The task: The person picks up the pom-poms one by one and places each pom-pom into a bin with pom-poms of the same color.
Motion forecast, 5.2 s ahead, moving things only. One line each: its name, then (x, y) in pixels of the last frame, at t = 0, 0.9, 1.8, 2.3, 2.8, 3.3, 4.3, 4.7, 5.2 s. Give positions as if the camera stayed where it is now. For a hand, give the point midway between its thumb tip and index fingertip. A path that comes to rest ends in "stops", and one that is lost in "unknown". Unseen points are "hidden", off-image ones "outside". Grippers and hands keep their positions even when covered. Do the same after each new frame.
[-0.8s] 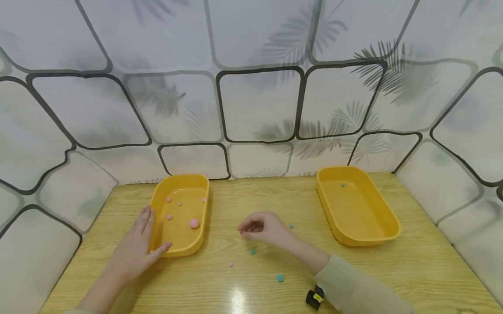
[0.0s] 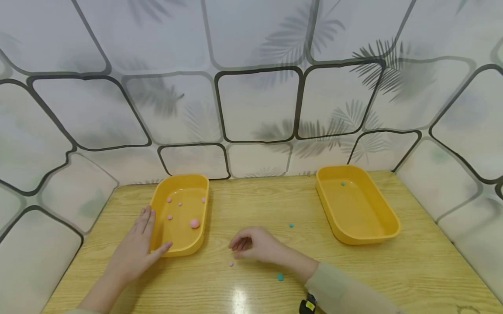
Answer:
small pink pom-pom: (231, 264) (232, 264) (230, 263) (229, 256) (222, 240) (210, 220) (194, 205) stops
right hand: (231, 253) (229, 267) (229, 266) (228, 256) (222, 239) (211, 220) (195, 204) stops

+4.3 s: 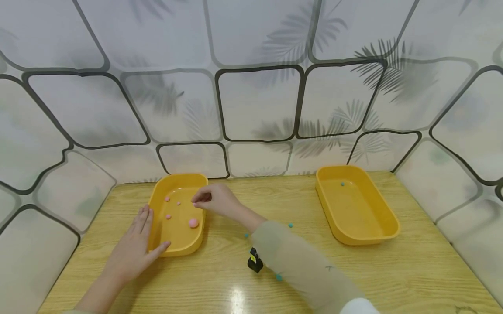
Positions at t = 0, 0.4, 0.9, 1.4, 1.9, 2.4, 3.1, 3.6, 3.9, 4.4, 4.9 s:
right hand: (194, 204) (191, 203) (192, 204) (194, 203) (201, 203) (218, 194) (261, 184) (310, 181) (340, 184) (366, 201) (373, 208)

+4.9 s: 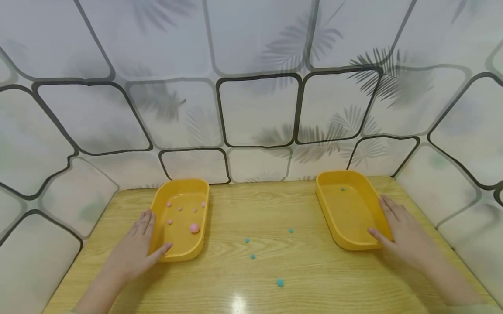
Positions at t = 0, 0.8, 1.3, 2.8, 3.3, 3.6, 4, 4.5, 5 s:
small blue pom-pom: (247, 241) (247, 241) (247, 241) (247, 241) (247, 241) (249, 241) (251, 242) (268, 230) (293, 218)
left hand: (164, 229) (195, 226) (221, 228) (248, 234) (251, 238) (250, 241) (252, 243) (269, 231) (294, 219)

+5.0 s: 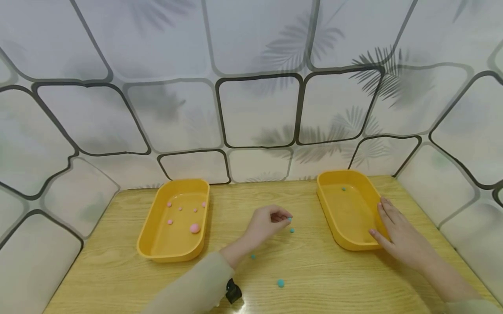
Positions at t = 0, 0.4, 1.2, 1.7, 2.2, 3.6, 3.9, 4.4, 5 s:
small blue pom-pom: (290, 219) (311, 213) (339, 201) (343, 203) hidden hidden hidden hidden hidden
left hand: (291, 219) (312, 213) (339, 200) (343, 203) (341, 200) (303, 202) (294, 209) (291, 218) (293, 226)

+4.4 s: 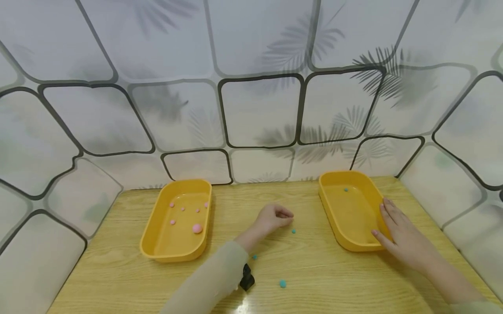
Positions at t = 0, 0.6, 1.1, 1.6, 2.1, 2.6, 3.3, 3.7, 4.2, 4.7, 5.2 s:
small blue pom-pom: (294, 231) (294, 231) (294, 231) (294, 230) (294, 230) (295, 227) (304, 217) (320, 211) (337, 205) (345, 199) (344, 201)
left hand: (293, 219) (294, 227) (295, 230) (295, 231) (295, 231) (296, 228) (305, 218) (320, 212) (339, 205) (347, 200) (348, 201)

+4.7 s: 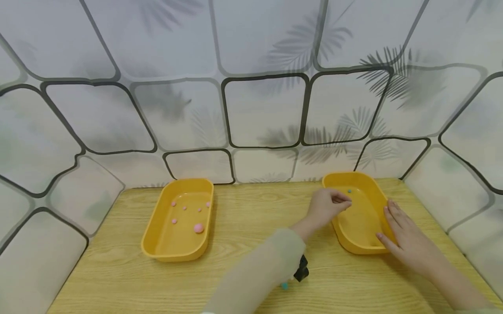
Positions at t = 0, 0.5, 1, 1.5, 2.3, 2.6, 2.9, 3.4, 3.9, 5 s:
small blue pom-pom: (350, 203) (349, 205) (359, 194) stops
left hand: (351, 203) (352, 203) (349, 200) (341, 202) (323, 207) (310, 206) (296, 211) (276, 219) (267, 231) (256, 249)

